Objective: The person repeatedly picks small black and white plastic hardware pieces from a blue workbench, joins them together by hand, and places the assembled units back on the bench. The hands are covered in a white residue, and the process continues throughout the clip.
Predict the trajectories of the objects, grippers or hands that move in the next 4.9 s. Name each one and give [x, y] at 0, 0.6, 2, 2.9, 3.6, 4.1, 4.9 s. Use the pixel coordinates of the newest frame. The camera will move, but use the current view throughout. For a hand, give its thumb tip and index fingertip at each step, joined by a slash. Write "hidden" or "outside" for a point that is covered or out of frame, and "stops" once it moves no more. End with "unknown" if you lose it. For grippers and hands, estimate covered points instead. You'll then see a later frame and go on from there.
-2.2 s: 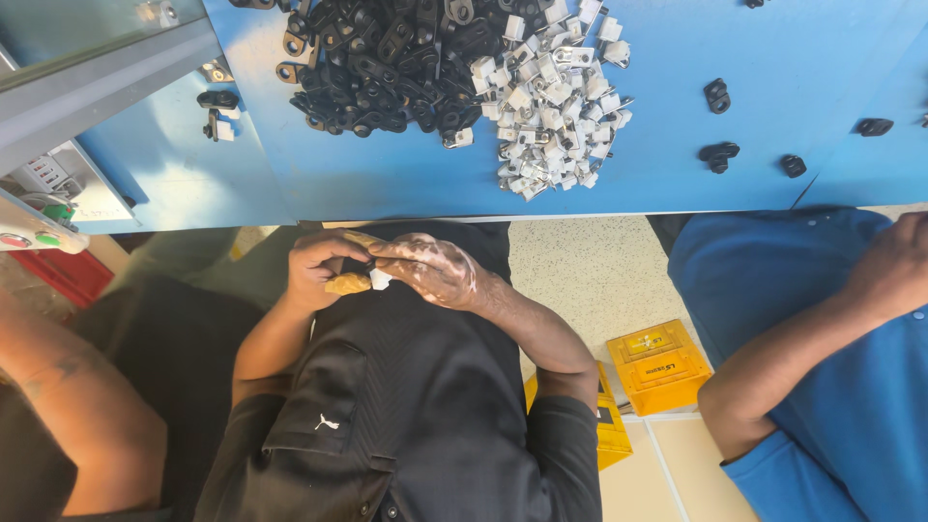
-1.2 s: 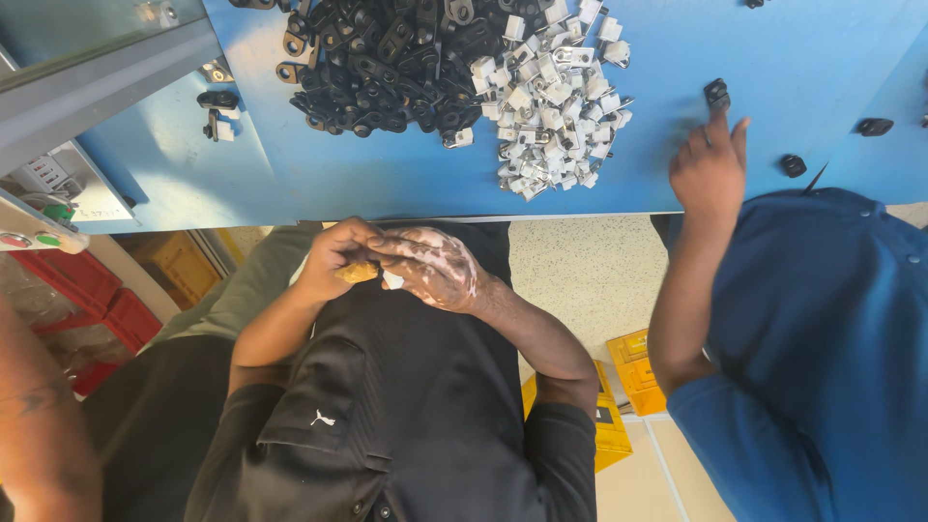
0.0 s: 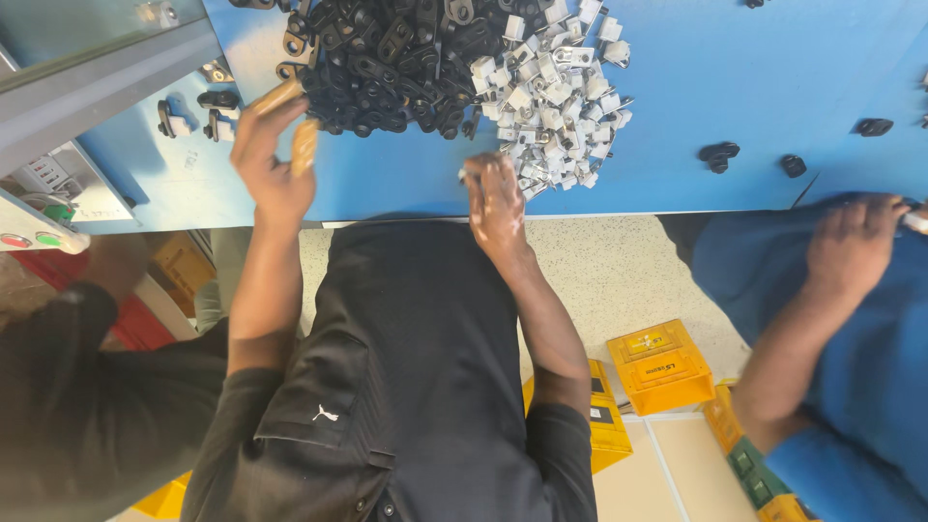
black plastic piece: hidden [374, 147] [386, 279] [401, 291] [377, 299] [386, 306] [401, 318]
white and metal clip: [464, 174] [439, 261] [394, 287] [415, 302] [406, 320] [398, 335] [409, 333]
left hand: [317, 123]/[300, 101] [376, 156]/[355, 147] [385, 289]/[379, 273] [394, 311]/[383, 281] [377, 319]/[360, 287] [377, 333]/[363, 318] [390, 333]/[380, 306]
right hand: [473, 167]/[470, 164] [442, 272]/[426, 247] [395, 277]/[397, 269] [404, 320]/[432, 283] [395, 326]/[402, 317] [397, 329]/[431, 329] [389, 344]/[425, 322]

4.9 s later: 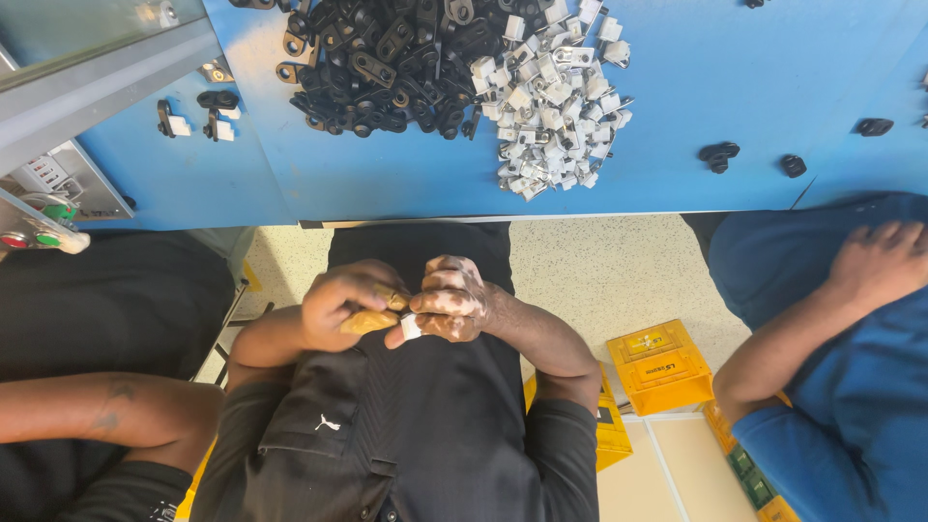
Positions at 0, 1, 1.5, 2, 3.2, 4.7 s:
black plastic piece: [402, 312] [179, 96] stops
white and metal clip: [410, 326] [188, 104] stops
white and metal clip: hidden hidden hidden [443, 244] hidden [417, 294]
left hand: [391, 328]/[380, 301] [376, 154]/[362, 133] [424, 164]/[431, 147] [421, 158]/[418, 132] [397, 270]/[407, 255] [390, 304]/[378, 279]
right hand: [389, 339]/[425, 317] [474, 142]/[468, 122] [502, 123]/[502, 101] [449, 251]/[443, 238] [420, 288]/[414, 284] [405, 305]/[423, 289]

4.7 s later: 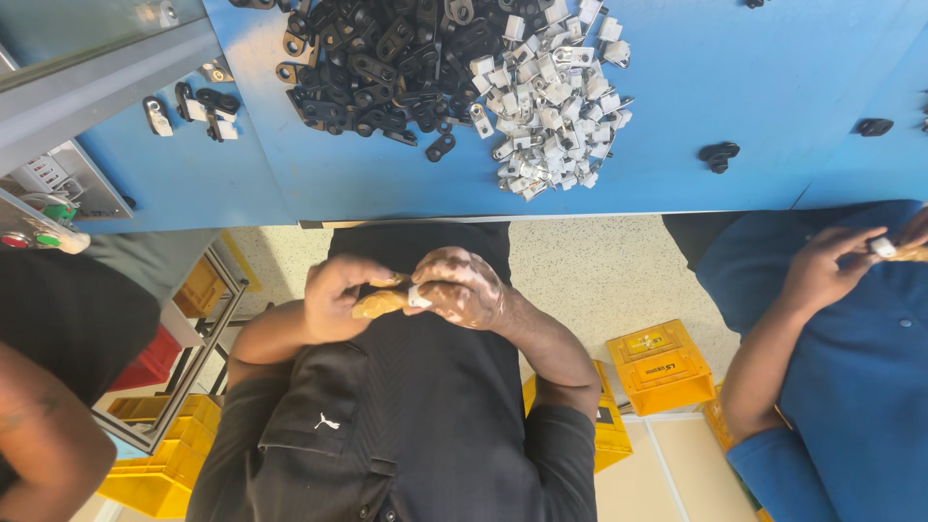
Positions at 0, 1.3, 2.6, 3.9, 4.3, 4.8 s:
black plastic piece: [403, 287] [404, 297] [156, 110] stops
white and metal clip: [418, 296] [400, 314] [148, 121] stops
black plastic piece: [439, 146] [439, 146] [437, 161] [435, 273] [481, 274] [507, 281]
white and metal clip: hidden hidden [480, 203] [444, 281] [493, 275] [524, 295]
left hand: [391, 305]/[378, 281] [387, 311]/[371, 281] [432, 187]/[435, 165] [437, 291]/[432, 270] [480, 291]/[470, 247] [490, 298]/[481, 288]
right hand: [405, 307]/[424, 291] [402, 300]/[425, 310] [486, 209]/[482, 189] [453, 279]/[460, 270] [497, 270]/[503, 257] [527, 297]/[529, 281]

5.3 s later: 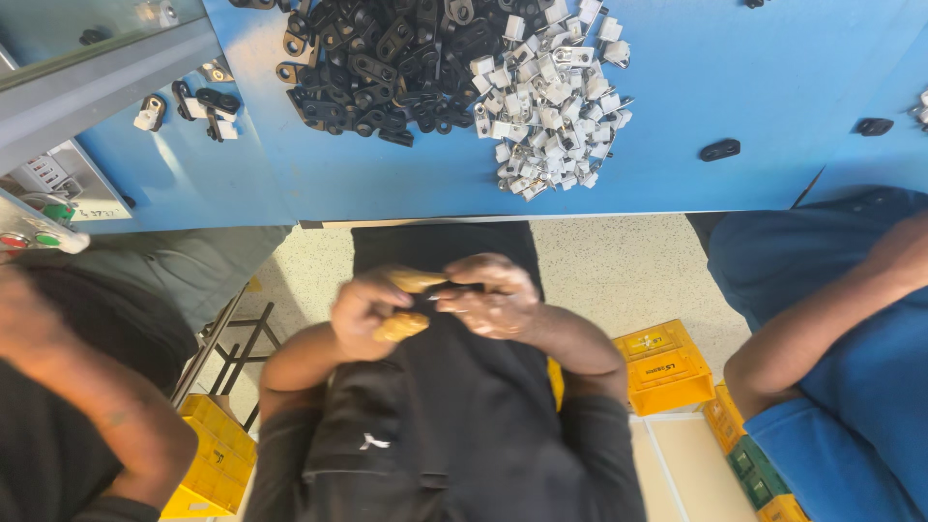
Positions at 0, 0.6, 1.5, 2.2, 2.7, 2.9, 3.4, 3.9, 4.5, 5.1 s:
black plastic piece: [432, 291] [357, 307] [236, 135] [234, 147] stops
white and metal clip: [447, 296] [360, 325] hidden [247, 149] stops
black plastic piece: hidden hidden hidden [396, 180] [376, 209] [382, 205] [394, 266] [403, 295] [408, 294] [433, 317]
white and metal clip: hidden hidden hidden hidden [462, 206] [450, 272] [445, 285] [436, 295] [424, 309] [440, 323]
left hand: [416, 326]/[400, 300] [345, 316]/[312, 317] [248, 153]/[228, 138] [390, 195]/[396, 170] [367, 207]/[376, 193] [373, 212]/[374, 193] [373, 267]/[390, 246] [397, 305]/[399, 280] [411, 317]/[398, 288] [410, 324]/[394, 295]
right hand: [450, 300]/[471, 300] [350, 326]/[369, 320] [508, 186]/[515, 171] [483, 169]/[472, 152] [468, 216]/[466, 216] [450, 289]/[452, 272] [448, 293]/[444, 273] [414, 297]/[425, 298] [419, 315]/[432, 304] [423, 327]/[443, 325]

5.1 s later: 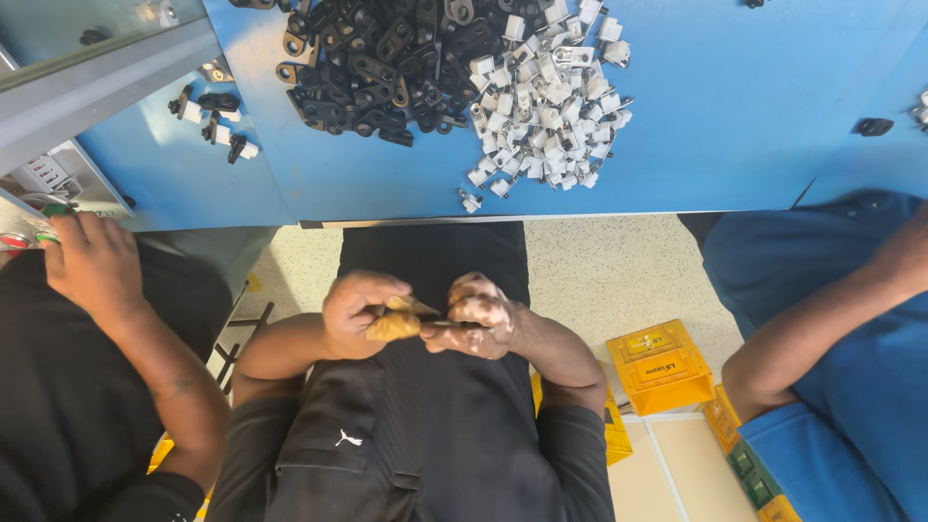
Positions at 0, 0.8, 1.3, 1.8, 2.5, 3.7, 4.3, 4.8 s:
black plastic piece: [431, 318] [409, 304] [414, 304] [418, 305] [236, 135] stops
black plastic piece: hidden hidden hidden hidden hidden [411, 307] [416, 335] [434, 308]
white and metal clip: [470, 200] [470, 200] [470, 200] [470, 200] [435, 245] [423, 294] [425, 320] [445, 322]
left hand: [410, 323]/[393, 295] [410, 322]/[387, 284] [413, 335]/[399, 316] [408, 323]/[407, 295] [360, 151]/[374, 135] [411, 301]/[420, 282] [420, 331]/[423, 311] [433, 329]/[426, 303]
right hand: [423, 327]/[442, 325] [411, 320]/[423, 311] [420, 315]/[445, 323] [420, 324]/[433, 308] [437, 243]/[433, 240] [434, 309]/[430, 305] [441, 338]/[439, 335] [440, 317]/[450, 311]

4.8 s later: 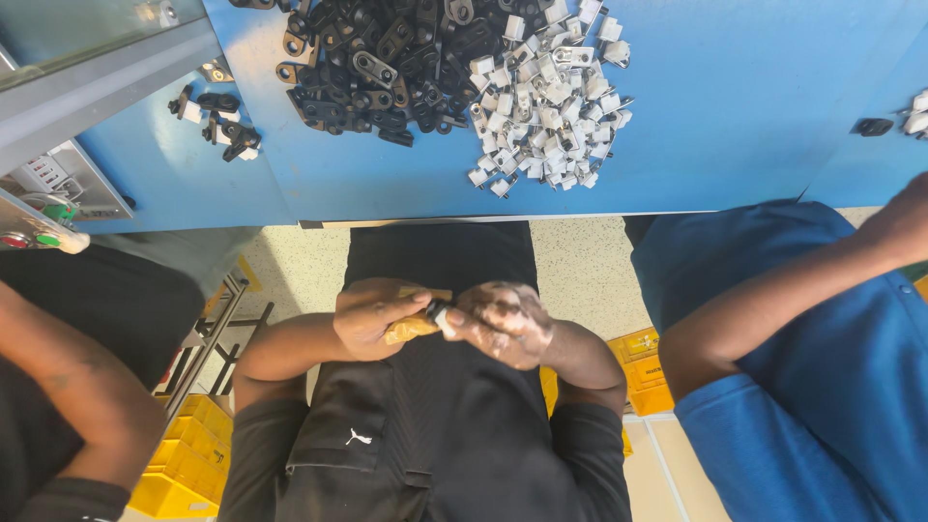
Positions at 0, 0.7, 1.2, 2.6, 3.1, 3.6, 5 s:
black plastic piece: [435, 309] [450, 332] [464, 344] [417, 320] [182, 143] [155, 149] hidden
white and metal clip: [447, 323] [464, 344] hidden [416, 337] [185, 134] [160, 160] hidden
black plastic piece: hidden hidden hidden hidden hidden [297, 149] [403, 295]
left hand: [433, 330]/[426, 303] [439, 356]/[419, 334] [445, 367]/[429, 341] [396, 332]/[385, 320] [219, 162]/[191, 145] [318, 144]/[293, 133] [399, 288]/[412, 281]
right hand: [440, 318]/[451, 312] [446, 352]/[472, 328] [461, 374]/[476, 355] unknown

